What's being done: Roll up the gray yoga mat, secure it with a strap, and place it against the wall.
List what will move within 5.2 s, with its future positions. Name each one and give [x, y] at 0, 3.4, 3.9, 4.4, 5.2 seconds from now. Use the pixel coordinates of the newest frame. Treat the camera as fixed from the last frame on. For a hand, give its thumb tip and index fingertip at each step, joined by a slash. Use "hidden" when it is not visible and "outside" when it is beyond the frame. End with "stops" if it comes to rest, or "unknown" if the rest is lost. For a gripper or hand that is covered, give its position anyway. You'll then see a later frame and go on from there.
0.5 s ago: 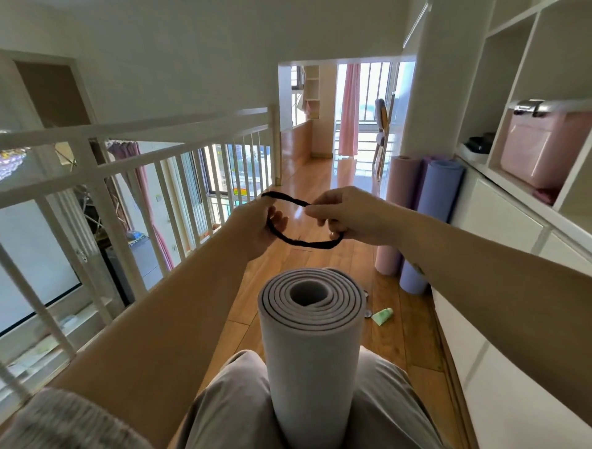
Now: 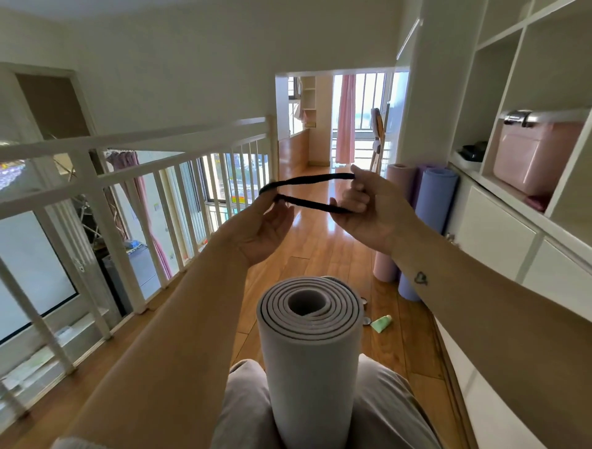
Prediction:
black elastic strap: [308, 201] [321, 415] [320, 428] [303, 436] [301, 317]
left hand: [278, 187]/[282, 193] [287, 416]/[292, 361] [291, 413]/[293, 336] [295, 390]/[290, 322] [297, 319]/[286, 268]
right hand: [349, 169]/[364, 189] [331, 385]/[316, 335] [335, 400]/[314, 308] [315, 385]/[328, 286] [323, 314]/[317, 270]

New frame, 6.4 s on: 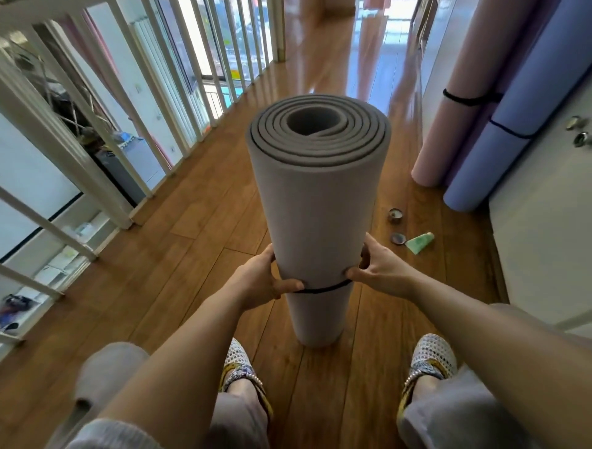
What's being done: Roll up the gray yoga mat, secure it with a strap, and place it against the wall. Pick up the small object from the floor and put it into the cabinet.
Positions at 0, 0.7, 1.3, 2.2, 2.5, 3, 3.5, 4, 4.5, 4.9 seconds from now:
rolled gray yoga mat: [317, 215] [317, 215] [317, 215] [483, 116] [504, 86] [468, 117] [470, 113] [468, 114] [435, 179] [435, 179]
black elastic strap: [322, 289] [343, 294] [336, 327] [513, 169] [516, 116] [464, 137] [463, 122] stops
left hand: [303, 284]/[289, 242] [329, 279]/[316, 242] [249, 119]/[270, 157] outside outside [507, 23]/[477, 26] [512, 31]/[489, 22] [501, 51]/[486, 28] [467, 83]/[455, 64] [402, 192]/[403, 185]
right hand: [334, 272]/[344, 226] [396, 194]/[368, 201] [410, 146]/[412, 88] outside outside [509, 71]/[517, 28] [510, 33]/outside [504, 30]/outside [475, 73]/[468, 75] [418, 214]/[413, 209]

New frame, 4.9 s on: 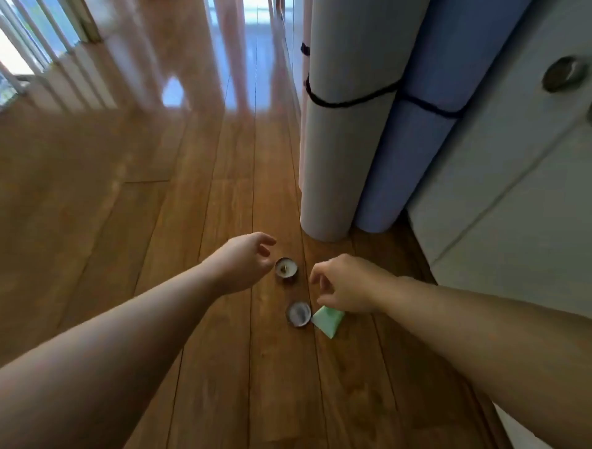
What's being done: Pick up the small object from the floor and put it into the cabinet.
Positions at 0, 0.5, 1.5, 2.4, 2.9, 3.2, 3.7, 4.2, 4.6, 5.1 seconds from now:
small round candle tin: [286, 269] [289, 267] [290, 301] [300, 277] [298, 275] [287, 286] [285, 291] [305, 381] hidden hidden
round patterned tin lid: [299, 314] [296, 314] [299, 301] [300, 275] [297, 275] [287, 285] [286, 294] hidden hidden hidden
light green cream tube: [328, 319] [328, 319] [328, 319] [328, 319] [328, 319] [328, 319] [325, 312] outside hidden hidden
left hand: [276, 257]/[277, 236] [293, 292]/[288, 249] [300, 314]/[288, 285] [295, 276]/[296, 274] [287, 273]/[291, 271] [280, 283]/[282, 285] [277, 294]/[280, 295] unknown
right hand: [315, 295]/[306, 278] [291, 328]/[290, 292] [292, 309]/[303, 284] [305, 268]/[296, 271] [306, 267]/[294, 267] [339, 314]/[316, 290] [328, 326]/[327, 299] outside/[518, 402] unknown

